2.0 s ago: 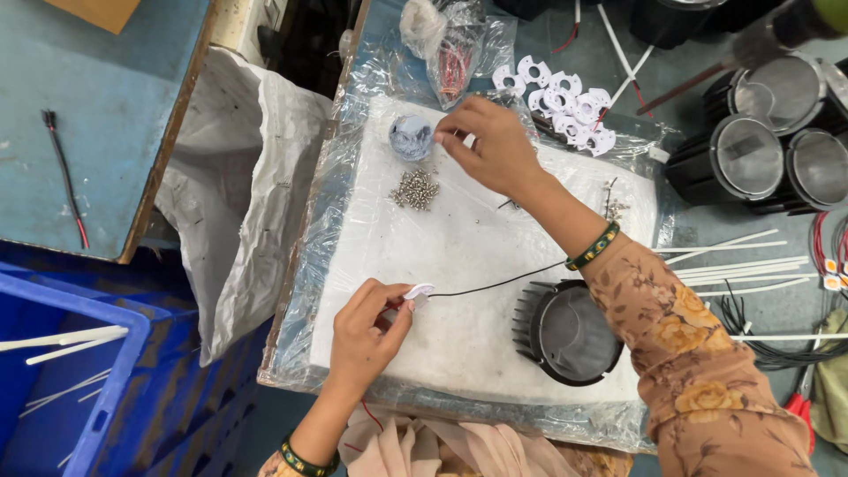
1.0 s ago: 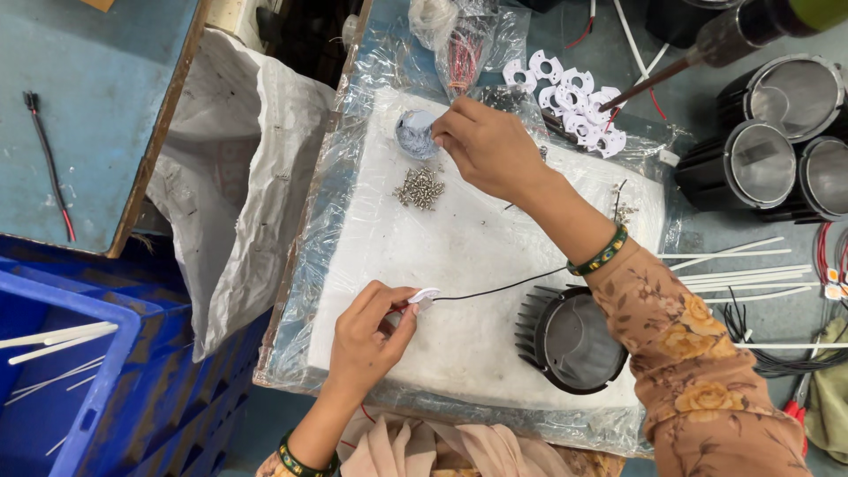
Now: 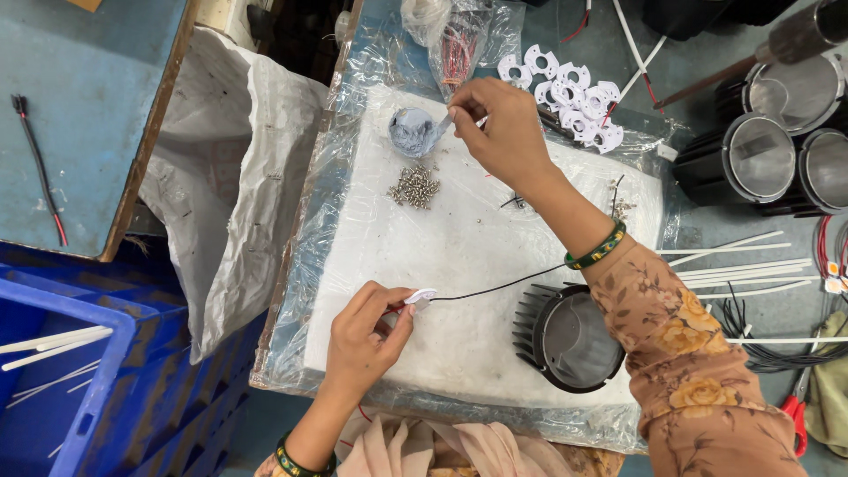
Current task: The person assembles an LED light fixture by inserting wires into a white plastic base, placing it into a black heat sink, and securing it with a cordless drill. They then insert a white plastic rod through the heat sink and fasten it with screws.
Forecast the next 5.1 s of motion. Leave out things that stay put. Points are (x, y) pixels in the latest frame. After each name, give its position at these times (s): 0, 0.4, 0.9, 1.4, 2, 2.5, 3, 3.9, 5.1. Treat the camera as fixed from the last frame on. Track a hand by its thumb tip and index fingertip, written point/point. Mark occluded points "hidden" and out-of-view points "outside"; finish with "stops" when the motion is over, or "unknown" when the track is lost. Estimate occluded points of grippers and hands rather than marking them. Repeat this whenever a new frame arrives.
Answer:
white LED base with red and black wires: (420, 297) (427, 294) (433, 307) (447, 350) outside outside outside outside outside
small gray paste applicator strip: (443, 126) (449, 131) (449, 127) (490, 251) outside outside outside outside outside
left hand: (410, 308)/(412, 292) (416, 305)/(418, 290) (423, 318)/(425, 302) (433, 364)/(432, 353) outside outside outside outside outside
right hand: (452, 108)/(453, 108) (462, 120)/(462, 124) (472, 114)/(463, 108) (531, 245)/(516, 233) outside outside outside outside outside

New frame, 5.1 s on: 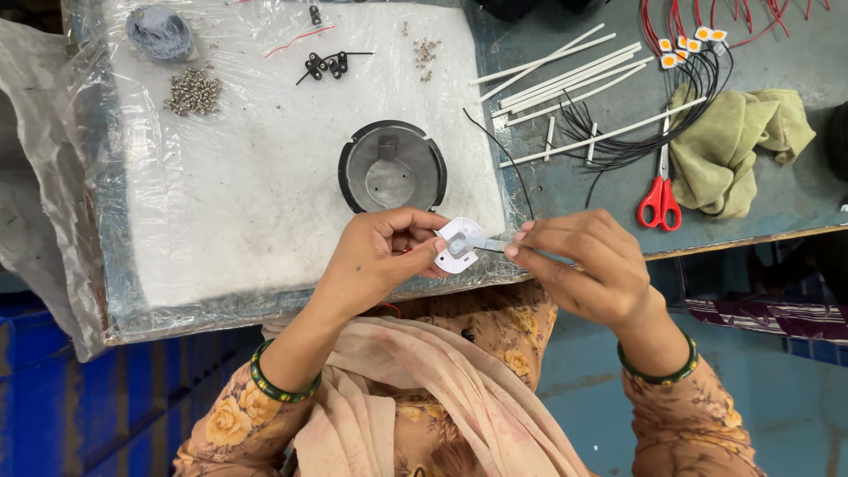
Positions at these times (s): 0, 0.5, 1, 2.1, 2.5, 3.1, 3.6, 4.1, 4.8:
white LED base with red and black wires: (458, 245) (449, 249) (410, 241) (252, 164) (293, 201) (389, 243) (353, 193) (352, 147) (362, 139)
small gray paste applicator strip: (488, 245) (467, 252) (436, 116) outside hidden hidden hidden hidden hidden
left hand: (440, 240)/(453, 228) (431, 245)/(444, 230) (393, 241)/(405, 228) (237, 173)/(243, 156) (275, 205)/(286, 191) (369, 248)/(379, 228) (312, 202)/(329, 188) (328, 176)/(334, 165) (337, 169)/(340, 166)
right hand: (519, 252)/(516, 248) (498, 252)/(492, 247) (465, 112)/(451, 103) outside (342, 163)/(331, 147) (413, 256)/(404, 242) (393, 180)/(361, 175) (376, 129)/(350, 127) (374, 120)/(357, 114)

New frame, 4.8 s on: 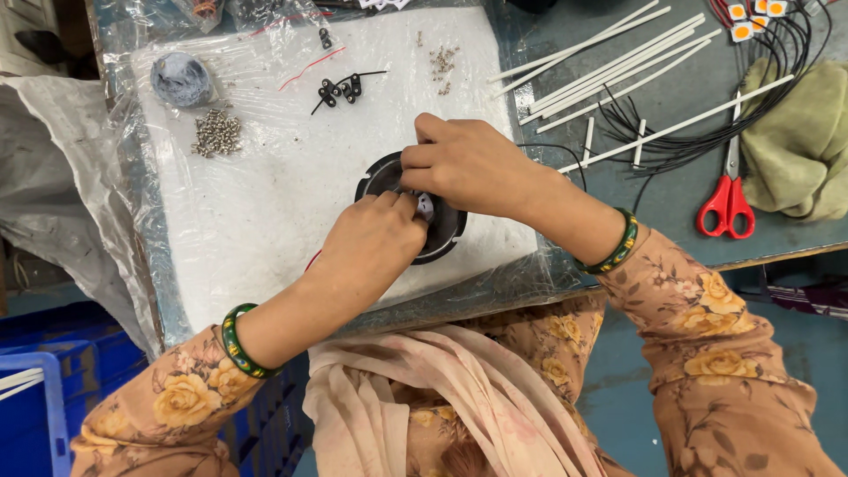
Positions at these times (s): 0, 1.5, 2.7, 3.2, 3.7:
white LED base with red and black wires: (421, 205) (417, 234) (413, 235) stops
round black heat sink: (413, 208) (420, 234) stops
left hand: (397, 236)/(400, 233) (397, 281)/(403, 250) (391, 272)/(399, 252) (389, 271)/(399, 253) (384, 277)/(399, 256)
right hand: (433, 186)/(416, 183) (449, 284)/(467, 197) (440, 285)/(461, 197) (440, 283)/(460, 197) (461, 281)/(463, 209)

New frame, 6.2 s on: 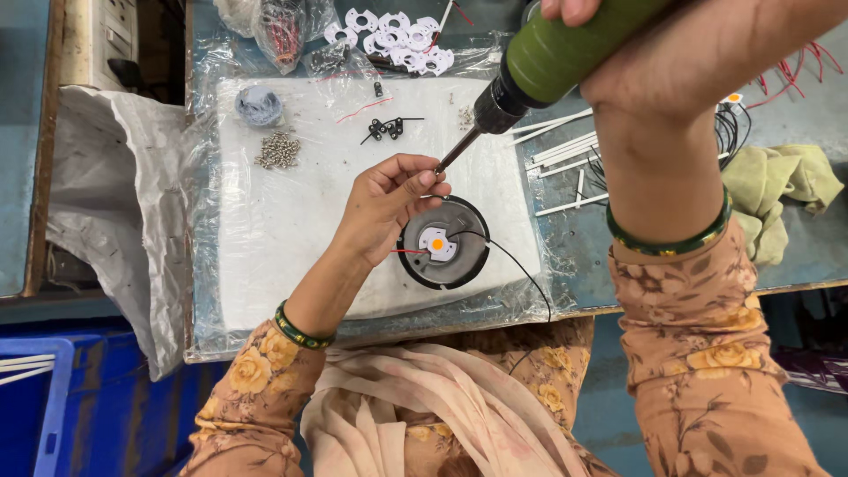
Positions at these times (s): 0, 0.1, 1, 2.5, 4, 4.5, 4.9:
white LED base with red and black wires: (436, 244) (436, 244) (449, 257) (437, 253) stops
green electric screwdriver: (563, 50) (569, 56) (661, 188) (609, 187) (605, 173) (613, 173) (612, 176)
left hand: (426, 176)/(434, 166) (431, 177)/(439, 169) (447, 256)/(462, 221) (429, 316)/(437, 268) (419, 277)/(431, 260) stops
right hand: outside/(622, 2) outside/(629, 15) (757, 244)/(583, 172) (669, 247)/(535, 175) (687, 232)/(538, 173) (754, 227)/(559, 166) (769, 233)/(575, 159)

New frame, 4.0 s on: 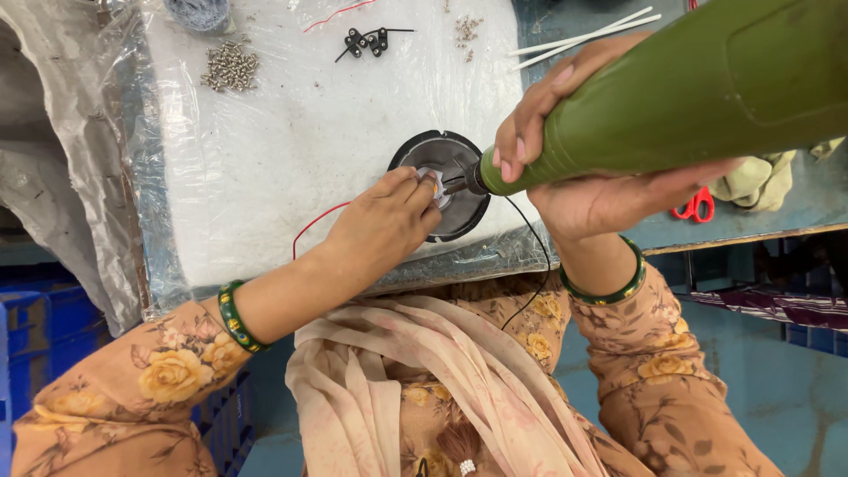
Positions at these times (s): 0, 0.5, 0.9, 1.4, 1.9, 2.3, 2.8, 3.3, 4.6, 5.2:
white LED base with red and black wires: (429, 187) (433, 187) (431, 188) (432, 189) (432, 189) (432, 192) (436, 197) (460, 197) (447, 184) (441, 187)
green electric screwdriver: (662, 101) (679, 100) (675, 104) (669, 110) (660, 113) (656, 150) (717, 120) (783, 149) (756, 168) (756, 172)
left hand: (413, 220)/(425, 202) (409, 219)/(427, 200) (410, 222)/(427, 201) (414, 219)/(431, 201) (413, 221)/(431, 206) (412, 221)/(428, 208) (410, 225)/(427, 215) (430, 252)/(435, 207) (417, 208)/(427, 184) (438, 165)/(439, 120)
right hand: (760, 178)/(573, 100) outside/(608, 90) outside/(629, 80) (841, 188)/(620, 91) (810, 185)/(598, 100) (727, 232)/(584, 117) outside/(700, 74) outside/(779, 97) (746, 195)/(783, 149) (816, 152)/(799, 154)

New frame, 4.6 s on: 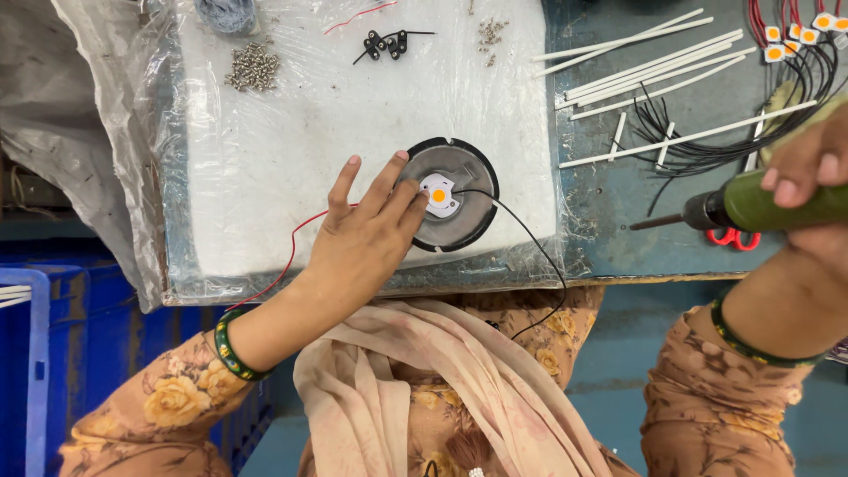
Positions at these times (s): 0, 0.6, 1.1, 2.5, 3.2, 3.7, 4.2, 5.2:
green electric screwdriver: (782, 201) (782, 206) (841, 245) (746, 101) (715, 137) (674, 152) (646, 128) (691, 166)
small silver screw: hidden hidden hidden (450, 155) (430, 186) hidden hidden hidden
left hand: (401, 220)/(413, 195) (421, 178)/(425, 131) (494, 66)/(497, 56) (436, 155)/(447, 147) (441, 184)/(446, 140) (412, 185)/(428, 160) (403, 219)/(412, 160) (438, 268)/(407, 157)
right hand: (768, 232)/(817, 182) outside/(836, 189) outside (707, 183)/outside outside (806, 259)/(602, 124) (690, 245)/(526, 113) outside/(602, 124)

